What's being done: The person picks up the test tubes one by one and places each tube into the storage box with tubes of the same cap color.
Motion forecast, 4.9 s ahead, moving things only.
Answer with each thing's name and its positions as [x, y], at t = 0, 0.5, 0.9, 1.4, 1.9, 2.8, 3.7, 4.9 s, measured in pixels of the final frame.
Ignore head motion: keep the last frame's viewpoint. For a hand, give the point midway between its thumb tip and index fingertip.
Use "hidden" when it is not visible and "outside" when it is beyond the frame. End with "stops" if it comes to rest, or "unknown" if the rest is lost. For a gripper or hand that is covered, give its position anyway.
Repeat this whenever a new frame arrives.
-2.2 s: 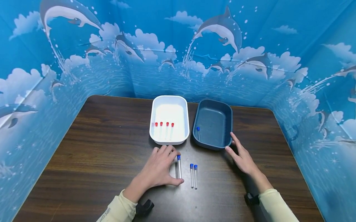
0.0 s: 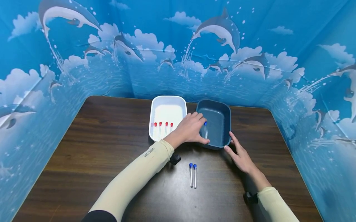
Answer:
left hand: [203, 132] [205, 131] [206, 134] [204, 136] [203, 137] [203, 136] [211, 129] [197, 151]

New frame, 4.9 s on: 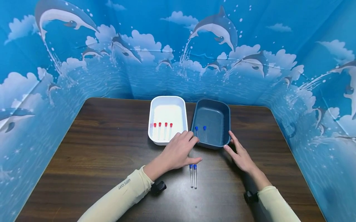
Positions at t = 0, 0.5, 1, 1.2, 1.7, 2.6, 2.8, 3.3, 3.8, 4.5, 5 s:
clear test tube with blue cap: [191, 176] [191, 176] [191, 176] [191, 176] [192, 175] [190, 173] [191, 170] [193, 162] [195, 150] [199, 132] [202, 129]
left hand: [196, 151] [192, 170] [190, 176] [190, 176] [190, 176] [189, 174] [189, 171] [190, 163] [193, 151] [196, 133] [199, 129]

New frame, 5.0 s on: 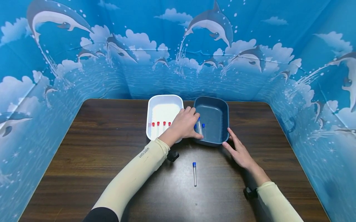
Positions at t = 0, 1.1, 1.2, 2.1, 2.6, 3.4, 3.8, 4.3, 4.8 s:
left hand: [197, 127] [201, 129] [201, 130] [200, 132] [200, 133] [200, 133] [202, 130] [202, 130] [201, 147]

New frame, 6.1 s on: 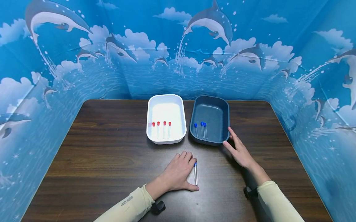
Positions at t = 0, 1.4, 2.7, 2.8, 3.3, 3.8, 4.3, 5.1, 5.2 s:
clear test tube with blue cap: [196, 174] [194, 171] [199, 138] [200, 135] [206, 129] [209, 127] stops
left hand: [194, 174] [193, 172] [197, 139] [199, 136] [204, 129] stops

